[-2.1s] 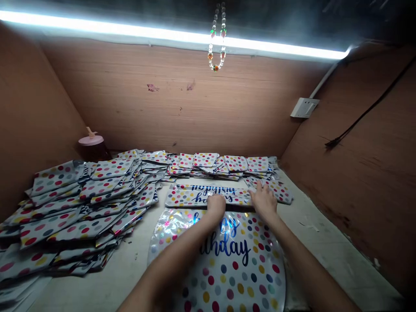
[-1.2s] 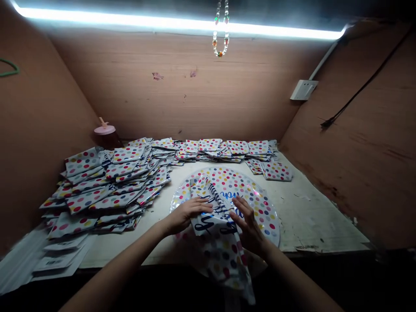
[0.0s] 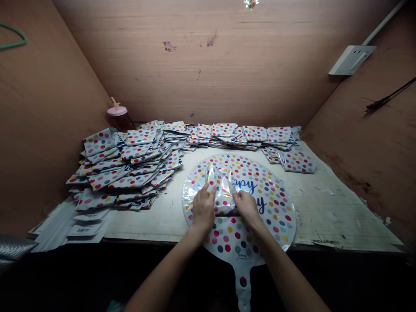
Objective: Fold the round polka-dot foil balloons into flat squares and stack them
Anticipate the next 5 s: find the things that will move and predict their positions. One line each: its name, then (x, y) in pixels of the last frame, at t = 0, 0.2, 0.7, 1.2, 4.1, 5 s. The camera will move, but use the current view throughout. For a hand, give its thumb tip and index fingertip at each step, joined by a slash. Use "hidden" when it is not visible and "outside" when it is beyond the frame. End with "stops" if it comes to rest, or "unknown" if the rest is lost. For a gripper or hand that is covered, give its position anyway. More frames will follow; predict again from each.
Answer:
polka-dot foil balloon: (222, 192) (220, 192) (223, 219) (220, 205) (217, 128) hidden
folded polka-dot balloon square: (298, 162) (298, 162) (298, 162) (298, 162) (298, 162) (296, 146)
left hand: (211, 198)/(216, 186) (223, 198)/(224, 185) (213, 242)/(224, 216) (208, 206)/(207, 194) (212, 124)/(209, 127) (251, 138)/(256, 132)
right hand: (234, 192)/(235, 199) (235, 197)/(235, 195) (243, 243)/(231, 228) (232, 195)/(235, 206) (277, 215)/(267, 218) (288, 150)/(278, 139)

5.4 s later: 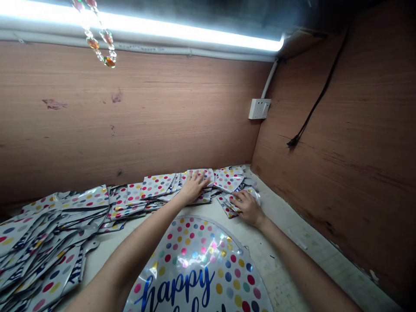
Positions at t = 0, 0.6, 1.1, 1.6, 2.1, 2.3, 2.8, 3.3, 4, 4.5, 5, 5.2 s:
polka-dot foil balloon: (195, 282) (195, 282) (195, 282) (195, 282) (195, 282) (202, 292) (204, 286) (205, 284) (200, 249) (198, 250) stops
folded polka-dot balloon square: (247, 199) (241, 206) (242, 198) stops
left hand: (204, 190)/(211, 180) (230, 194)/(238, 176) (228, 190)/(231, 173) (206, 187)/(203, 172) outside outside outside outside outside unknown
right hand: (239, 209)/(229, 200) (228, 218)/(223, 204) (227, 211)/(231, 193) (220, 253)/(215, 231) outside outside outside outside (224, 277)/(234, 295) (223, 275)/(234, 291) (233, 282)/(242, 290) (234, 260)/(236, 266)

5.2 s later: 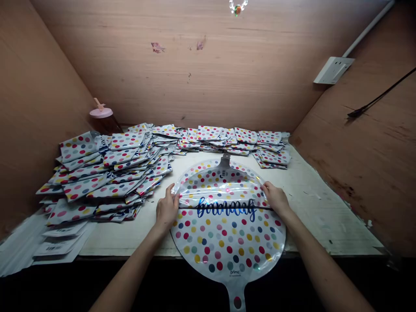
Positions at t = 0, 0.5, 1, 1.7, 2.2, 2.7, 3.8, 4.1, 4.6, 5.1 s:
polka-dot foil balloon: (222, 186) (223, 186) (221, 181) (220, 170) (215, 170) (233, 215) (209, 205) (208, 206) (209, 221) (207, 238)
left hand: (178, 194)/(174, 185) (185, 213)/(194, 200) (174, 201)/(180, 199) (181, 160)/(181, 160) (219, 160)/(222, 160) (213, 182)/(224, 176) (205, 216)/(210, 203) (216, 221)/(211, 199) (211, 282)/(211, 225) (190, 257)/(202, 240)
right hand: (263, 186)/(263, 191) (271, 207)/(262, 200) (267, 202)/(262, 203) (251, 163)/(252, 166) (261, 163)/(260, 163) (254, 205)/(269, 184) (223, 209)/(224, 214) (224, 233)/(215, 219) (222, 205)/(220, 190) (229, 272)/(213, 249)

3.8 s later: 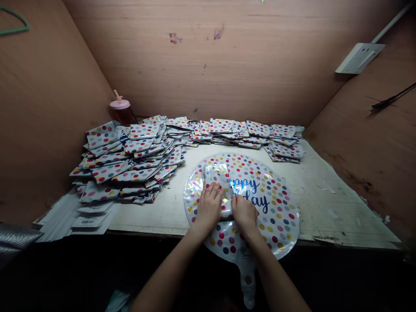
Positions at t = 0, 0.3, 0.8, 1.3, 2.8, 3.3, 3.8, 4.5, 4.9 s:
polka-dot foil balloon: (220, 195) (218, 195) (219, 210) (218, 224) (208, 211) (152, 129) (146, 133) stops
polka-dot foil balloon: (246, 204) (246, 204) (246, 204) (246, 204) (246, 204) (246, 204) (246, 204) (242, 197) (239, 190)
left hand: (218, 203)/(222, 192) (228, 208)/(223, 188) (224, 260)/(224, 211) (204, 238)/(216, 224) (214, 239)/(205, 204) (141, 147)/(148, 136) (215, 252)/(227, 234) (226, 238)/(230, 230) (195, 199)/(198, 200)
right hand: (235, 198)/(235, 203) (236, 219)/(227, 206) (234, 193)/(232, 180) (242, 252)/(226, 232) (206, 221)/(208, 199) unknown

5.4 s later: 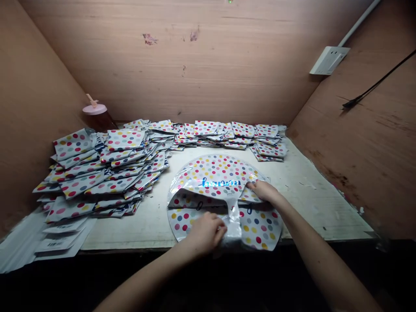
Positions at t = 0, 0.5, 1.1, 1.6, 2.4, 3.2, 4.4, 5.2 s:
polka-dot foil balloon: (221, 182) (221, 181) (224, 178) (223, 168) (214, 163) (250, 239) (208, 205) (206, 205)
left hand: (222, 227)/(224, 224) (210, 211)/(209, 189) (189, 202)/(198, 186) (180, 164)/(182, 166) (225, 176)/(225, 164) (215, 198)/(229, 194) (222, 223)/(216, 196) (219, 228)/(218, 207)
right hand: (247, 183)/(252, 191) (254, 179)/(258, 187) (266, 199)/(257, 194) unknown

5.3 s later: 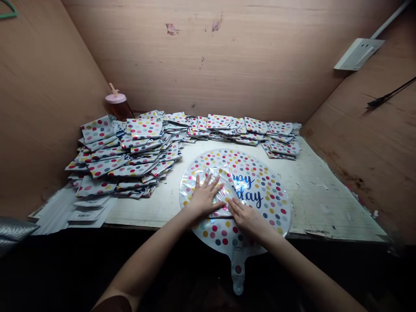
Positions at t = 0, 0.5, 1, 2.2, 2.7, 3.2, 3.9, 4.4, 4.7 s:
polka-dot foil balloon: (218, 191) (223, 219) (223, 198) (168, 164) (140, 121) (148, 117) stops
polka-dot foil balloon: (239, 196) (239, 196) (239, 196) (239, 196) (239, 196) (234, 199) (232, 191) (232, 191) (222, 180)
left hand: (228, 202)/(226, 185) (213, 232)/(227, 224) (206, 203)/(205, 194) (151, 169)/(152, 165) (152, 127)/(149, 122) (202, 196)/(210, 183) (226, 247)/(234, 246) (235, 227)/(242, 227) (243, 268)/(243, 255)
right hand: (239, 214)/(224, 206) (245, 258)/(228, 222) (238, 201)/(236, 203) (205, 223)/(211, 201) unknown

